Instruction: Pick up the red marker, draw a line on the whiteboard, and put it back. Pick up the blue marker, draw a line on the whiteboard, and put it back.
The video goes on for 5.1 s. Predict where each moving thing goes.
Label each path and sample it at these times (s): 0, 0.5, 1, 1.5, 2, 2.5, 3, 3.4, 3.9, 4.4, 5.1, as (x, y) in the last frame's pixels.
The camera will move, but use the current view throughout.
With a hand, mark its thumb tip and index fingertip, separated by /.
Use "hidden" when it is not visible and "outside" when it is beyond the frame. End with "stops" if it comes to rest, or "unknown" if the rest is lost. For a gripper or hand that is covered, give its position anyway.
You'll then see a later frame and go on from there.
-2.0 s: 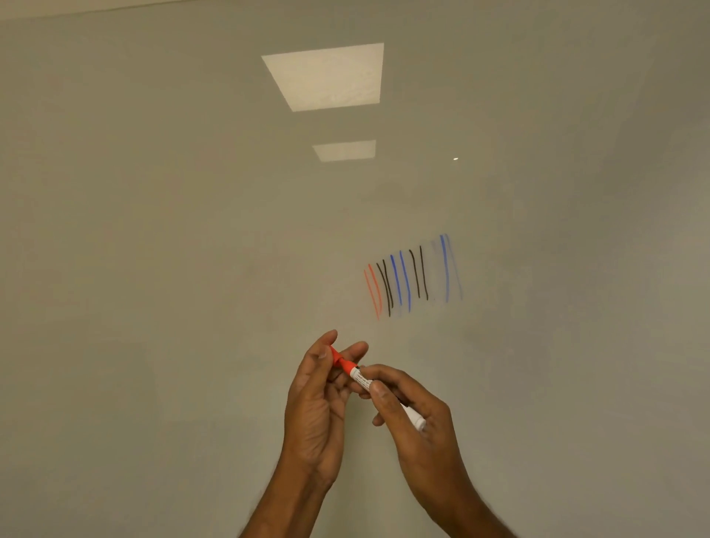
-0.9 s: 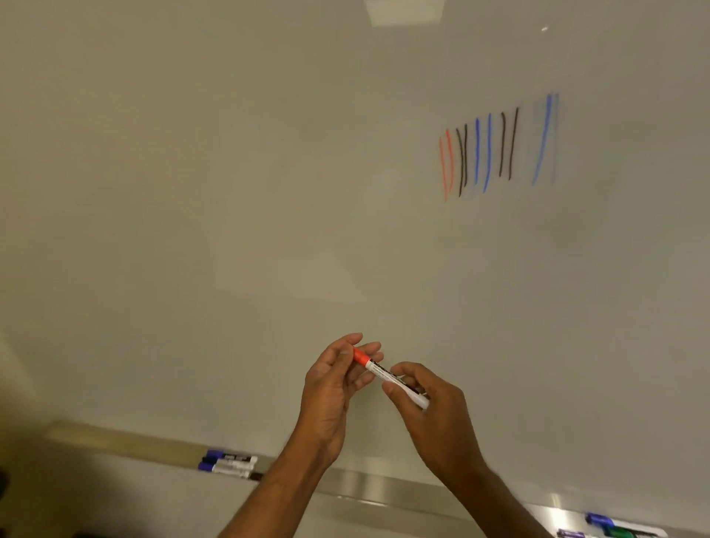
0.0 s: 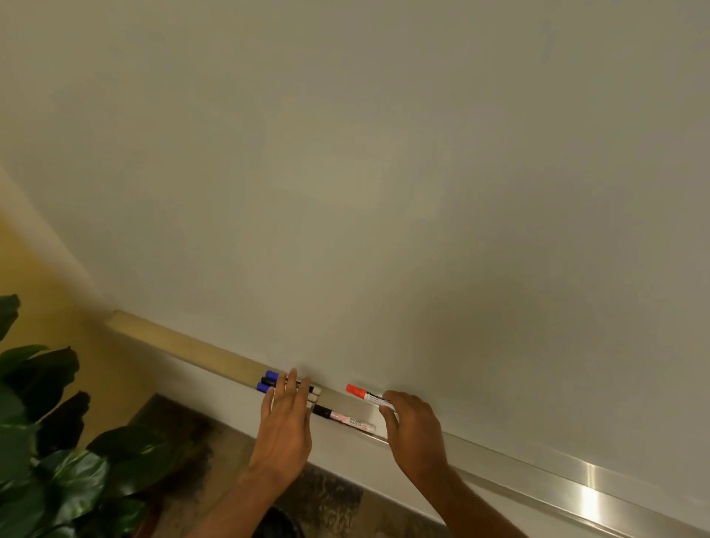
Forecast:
red marker: (375, 399) (344, 408) (341, 409) (356, 415) stops
left hand: (305, 405)/(302, 369) (305, 409)/(300, 378) (320, 405)/(315, 379) (396, 429)/(369, 385) (536, 477)/(490, 407) (654, 527)/(601, 438) outside/(705, 503) outside outside/(701, 518) outside/(701, 515) outside
right hand: (383, 410)/(383, 401) (353, 420)/(352, 404) (356, 424)/(355, 408) (423, 435)/(420, 408) (589, 497)/(580, 446) outside outside outside outside outside outside

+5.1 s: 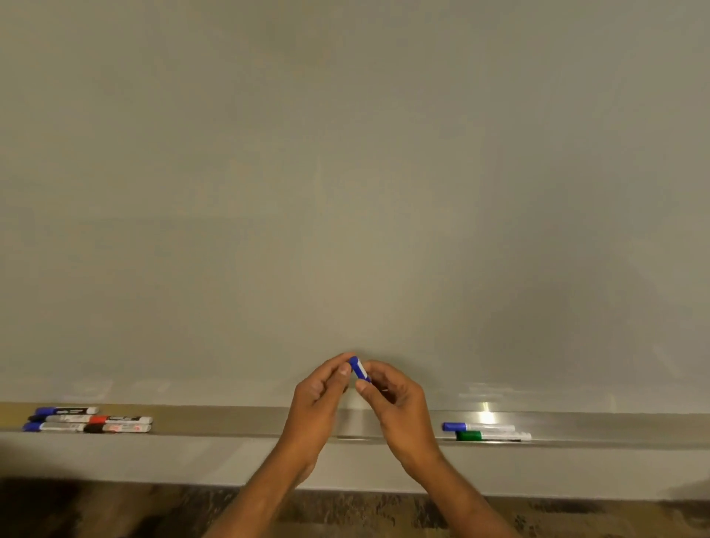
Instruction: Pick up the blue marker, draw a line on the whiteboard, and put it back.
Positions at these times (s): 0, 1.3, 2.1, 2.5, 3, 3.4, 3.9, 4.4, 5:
blue marker with red and white label: (369, 380) (30, 257) outside outside outside outside outside outside outside
left hand: (346, 369)/(355, 356) outside/(34, 139) outside outside outside outside outside outside outside
right hand: (360, 381)/(358, 362) (41, 200)/(7, 169) outside outside outside outside outside/(30, 37) outside outside

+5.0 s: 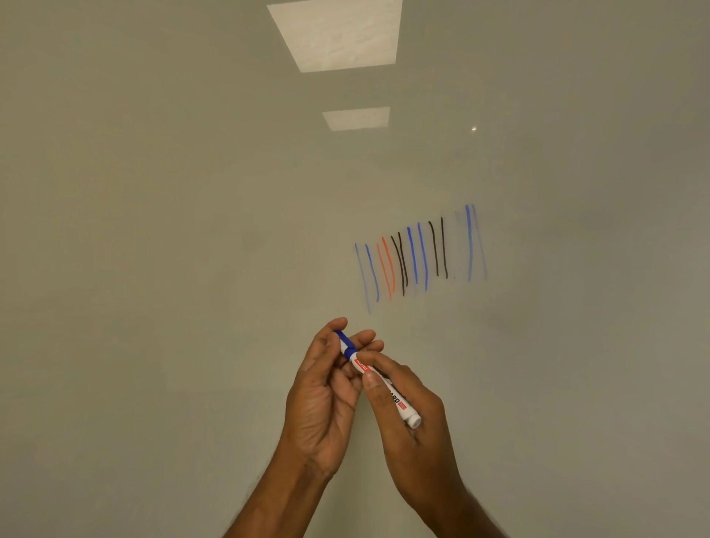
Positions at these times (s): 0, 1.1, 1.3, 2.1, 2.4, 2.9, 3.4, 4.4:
blue marker with red and white label: (378, 379) outside outside outside outside outside outside outside
left hand: (330, 340)/(347, 325) (258, 534)/(266, 508) outside outside outside outside outside outside
right hand: (376, 376)/(364, 349) outside outside outside outside outside outside outside

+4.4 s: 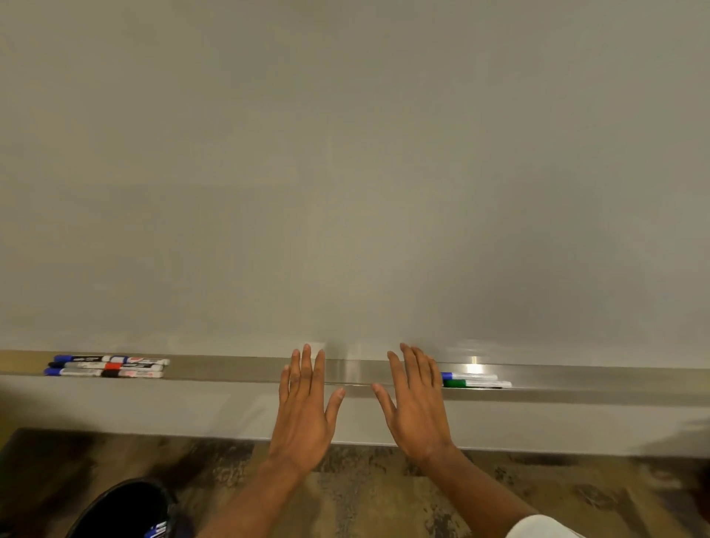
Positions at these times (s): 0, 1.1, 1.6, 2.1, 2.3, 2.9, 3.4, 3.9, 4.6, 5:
blue marker with black and white label: (468, 377) (445, 371) (358, 333) (299, 288) (277, 259) (185, 183) (200, 201) (155, 161) outside outside
left hand: (341, 389)/(318, 351) (375, 383)/(365, 353) (344, 328)/(348, 312) (268, 214)/(309, 228) (230, 174)/(284, 199) (88, 75)/(162, 108) (88, 42)/(135, 65) outside outside outside
right hand: (378, 383)/(393, 356) (428, 383)/(420, 365) (352, 329)/(349, 312) (273, 232)/(253, 257) (231, 186)/(220, 230) (103, 88)/(79, 153) (87, 92)/(118, 158) (77, 97)/(68, 81) outside outside

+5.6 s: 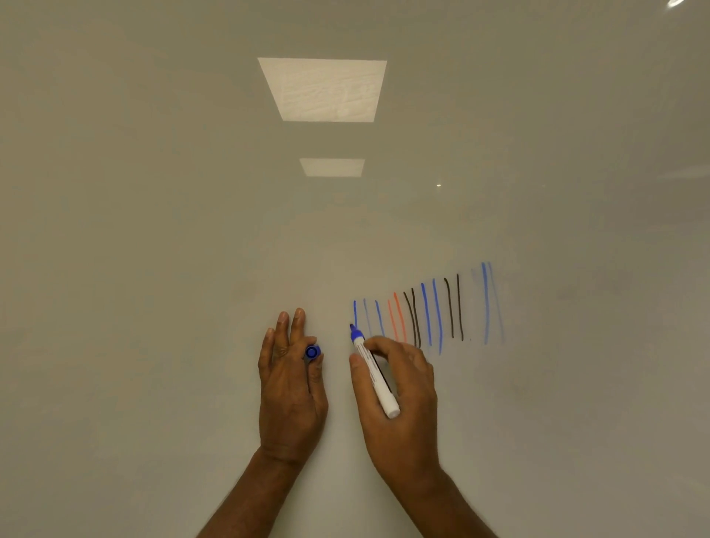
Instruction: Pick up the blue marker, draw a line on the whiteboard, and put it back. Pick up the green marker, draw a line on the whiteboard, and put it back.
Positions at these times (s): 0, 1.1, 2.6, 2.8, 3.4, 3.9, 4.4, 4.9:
blue marker with black and white label: (375, 373) (405, 482) outside outside outside outside outside outside
left hand: (314, 349)/(295, 316) (299, 408)/(309, 382) outside outside outside outside outside outside
right hand: (359, 364)/(371, 338) (398, 484)/(377, 444) outside outside outside outside outside outside

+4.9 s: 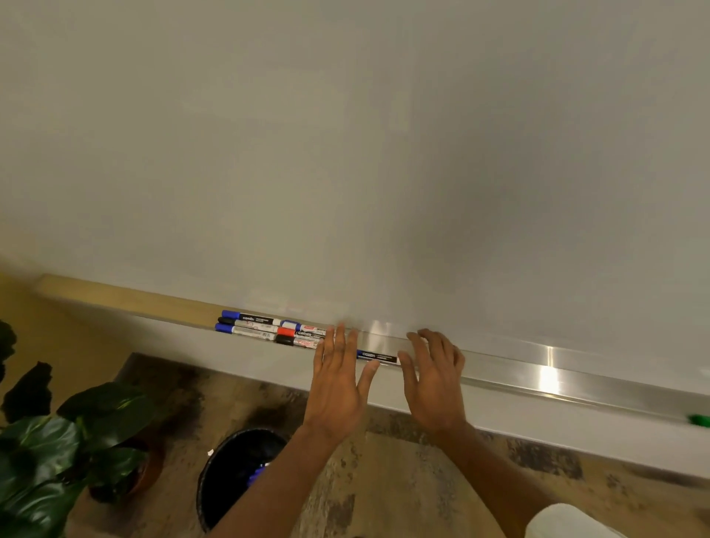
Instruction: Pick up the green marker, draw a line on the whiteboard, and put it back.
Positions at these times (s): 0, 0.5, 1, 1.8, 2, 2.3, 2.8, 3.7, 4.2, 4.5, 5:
green marker: (699, 420) (699, 420) (699, 420) (685, 421) (685, 421) (684, 410) (707, 339) (699, 252) outside outside outside
left hand: (376, 362)/(351, 324) (521, 389)/(479, 338) (690, 422)/(639, 364) outside/(667, 385) outside/(669, 384) outside/(697, 383) outside outside unknown
right hand: (408, 353)/(412, 339) (558, 385)/(561, 356) outside outside outside outside outside outside unknown

